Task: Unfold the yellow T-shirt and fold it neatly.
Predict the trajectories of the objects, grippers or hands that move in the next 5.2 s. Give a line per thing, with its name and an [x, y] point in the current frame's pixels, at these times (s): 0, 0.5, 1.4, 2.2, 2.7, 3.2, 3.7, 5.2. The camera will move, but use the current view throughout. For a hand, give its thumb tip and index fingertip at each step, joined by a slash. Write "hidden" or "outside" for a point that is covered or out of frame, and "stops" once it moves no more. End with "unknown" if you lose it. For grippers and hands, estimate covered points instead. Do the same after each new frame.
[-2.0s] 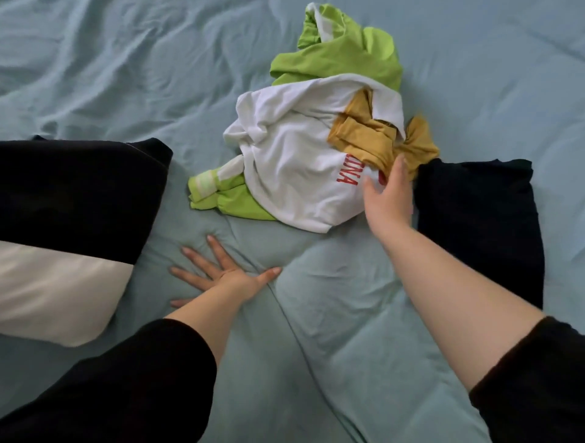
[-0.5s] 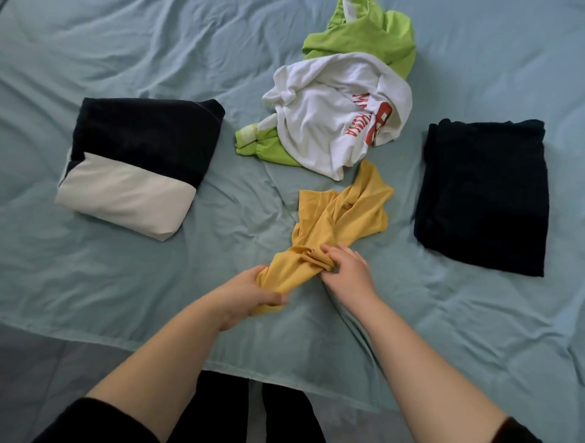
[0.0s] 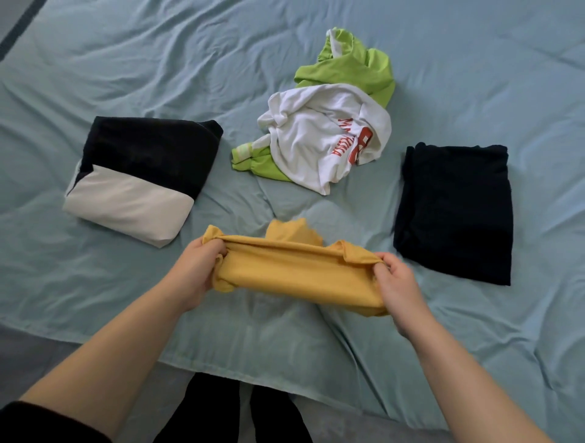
yellow T-shirt: [297, 269] [295, 245] [285, 205] [293, 281] [294, 284] [294, 287] [291, 267] [304, 296]
left hand: [225, 249]/[229, 247] [246, 162]/[241, 164] [221, 260]/[223, 255] [214, 368]/[235, 365] [229, 346]/[224, 353] [224, 258]/[223, 263] [192, 256]/[197, 258] [315, 274]/[291, 228]
right hand: [373, 264]/[362, 266] [393, 196]/[389, 213] [366, 245]/[358, 245] [387, 357]/[379, 358] [377, 344]/[384, 353] [313, 293]/[317, 283] [229, 249]/[226, 233] [358, 226]/[352, 238]

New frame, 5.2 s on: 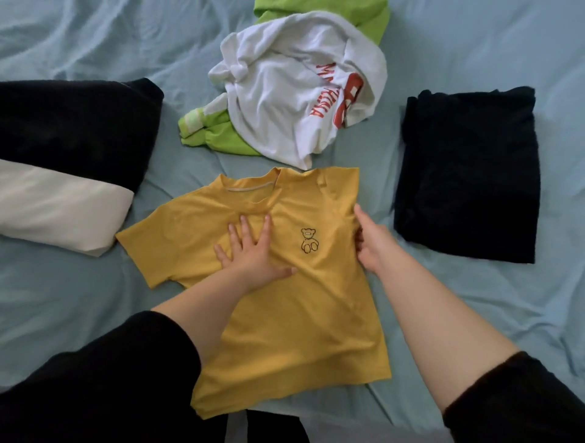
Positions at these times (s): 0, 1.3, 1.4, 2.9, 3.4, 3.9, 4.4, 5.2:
yellow T-shirt: [288, 297] [282, 284] [284, 284] [273, 275] [280, 300] [271, 269] [266, 251] [272, 249]
left hand: [298, 270]/[266, 214] [263, 231]/[255, 195] [267, 235]/[255, 194] [237, 391]/[247, 379] [216, 414]/[228, 408] [174, 256]/[186, 249] [172, 222]/[164, 200] [271, 278]/[252, 221]
right hand: [350, 206]/[343, 221] [373, 219]/[373, 188] [349, 212]/[349, 182] [360, 359]/[355, 354] [397, 368]/[380, 370] [347, 214]/[349, 214] [338, 187]/[343, 175] [348, 278]/[355, 257]

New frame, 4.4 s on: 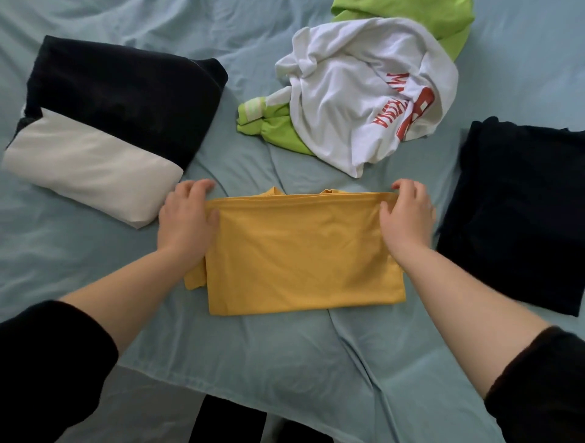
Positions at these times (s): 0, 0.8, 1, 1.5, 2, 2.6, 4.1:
yellow T-shirt: [303, 254] [311, 253] [297, 243] [340, 263] [321, 264] [326, 267] [293, 248]
left hand: [216, 208]/[212, 184] [307, 282]/[295, 221] [374, 237]/[374, 223] [414, 220]/[419, 217] [369, 217]/[373, 227] [386, 235]/[388, 222] [209, 273]/[183, 272]
right hand: [387, 202]/[394, 190] [381, 296]/[392, 276] [405, 269]/[410, 274] [385, 264]/[397, 271] [396, 267]/[403, 264] [404, 272]/[407, 269] [208, 246]/[208, 235]

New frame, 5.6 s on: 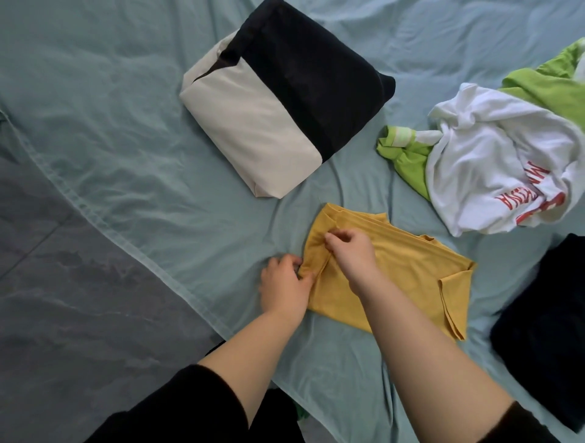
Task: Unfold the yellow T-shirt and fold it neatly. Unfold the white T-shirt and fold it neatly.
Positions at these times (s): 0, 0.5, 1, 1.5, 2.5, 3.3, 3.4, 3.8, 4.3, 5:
yellow T-shirt: [395, 269] [409, 287] [428, 292] [437, 294] [537, 378] outside outside outside stops
white T-shirt with red print: [505, 160] [505, 160] [505, 160] [505, 160] [505, 160] [505, 160] [505, 160] [505, 160] [504, 169] [448, 275]
left hand: [312, 269]/[300, 262] [331, 287]/[324, 286] [445, 336]/[444, 329] [468, 338]/[456, 329] [523, 326]/[537, 332] [546, 343]/[576, 320] [541, 342]/[562, 325] [453, 287]/[435, 240] [419, 280]/[392, 226] [414, 290]/[404, 278]
right hand: [326, 231]/[326, 234] [337, 235]/[340, 241] [458, 289]/[454, 275] [473, 291]/[476, 277] [567, 371]/[551, 382] outside outside outside [496, 213]/[483, 220] [413, 338]/[412, 359]

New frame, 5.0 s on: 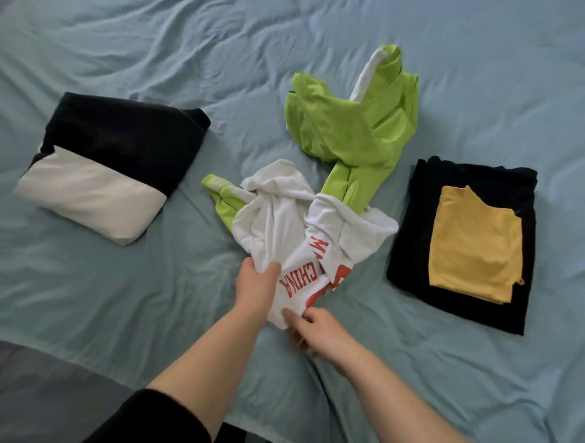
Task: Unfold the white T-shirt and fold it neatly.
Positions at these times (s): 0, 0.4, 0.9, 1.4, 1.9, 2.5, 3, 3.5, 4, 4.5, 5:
white T-shirt with red print: [302, 239] [284, 255] [243, 303] [239, 296] [261, 253] [272, 296] [246, 315] [295, 316] [310, 322] [312, 326] [299, 356]
lime green garment: [356, 128] [356, 128] [356, 128] [341, 136] [351, 109] stops
left hand: [275, 265]/[269, 260] [230, 286]/[237, 284] [225, 326]/[241, 294] [218, 312]/[232, 294] [249, 244]/[261, 227] [191, 293]/[191, 303] [370, 351]/[354, 275] [311, 253]/[319, 263] [317, 305]/[322, 244] [335, 298]/[335, 299] [264, 341]/[250, 341]
right hand: [285, 308]/[293, 328] [316, 262]/[340, 253] [273, 320]/[268, 337] [310, 159]/[313, 151] [295, 204]/[297, 209] [370, 276]/[366, 295] [343, 296]/[336, 316] [375, 315]/[327, 333] [372, 333]/[358, 333] [381, 345]/[390, 347] [373, 387]/[362, 385]

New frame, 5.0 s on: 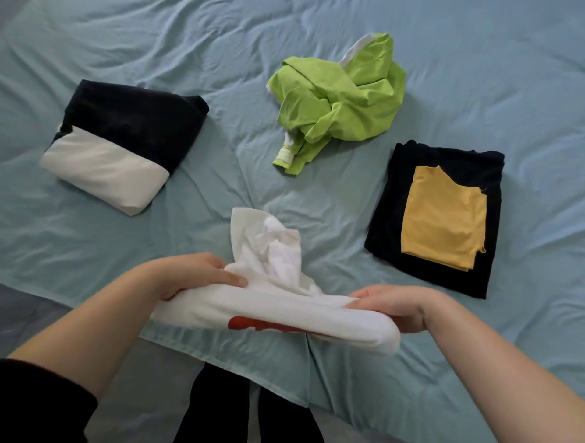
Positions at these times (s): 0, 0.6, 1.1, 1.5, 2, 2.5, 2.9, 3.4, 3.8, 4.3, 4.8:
white T-shirt with red print: [279, 297] [282, 260] [290, 208] [288, 211] [289, 212] [281, 239] [276, 247] [274, 251] [265, 295] [273, 285] [272, 277]
left hand: [249, 284]/[239, 288] [213, 211]/[199, 214] [203, 149]/[216, 146] [238, 242]/[236, 240] [284, 260]/[277, 255] [279, 264]/[282, 278] [185, 287]/[187, 292] [199, 318]/[196, 318] [174, 342]/[173, 342] [179, 362]/[173, 349] [217, 265]/[212, 265]
right hand: [338, 318]/[331, 322] [347, 236]/[372, 241] [368, 173]/[364, 169] [314, 272]/[313, 290] [301, 269]/[292, 261] [304, 273]/[288, 274] [337, 329]/[335, 333] [274, 330]/[271, 332] [325, 417]/[312, 420] [330, 436]/[342, 414] [260, 298]/[262, 294]

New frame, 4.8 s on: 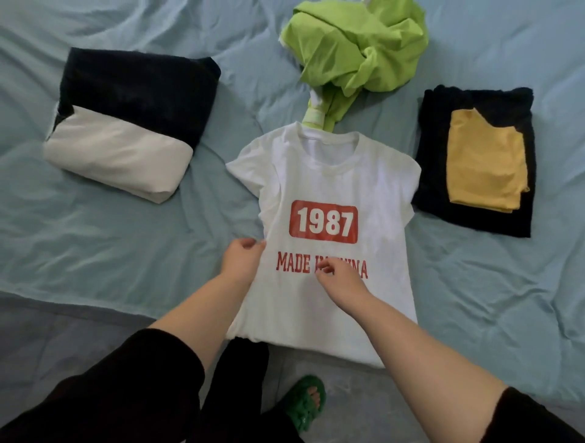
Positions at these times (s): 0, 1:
white T-shirt with red print: [324, 245] [300, 223]
left hand: [265, 241]/[256, 242] [234, 180]/[225, 175]
right hand: [317, 267]/[316, 263] [231, 165]/[233, 166]

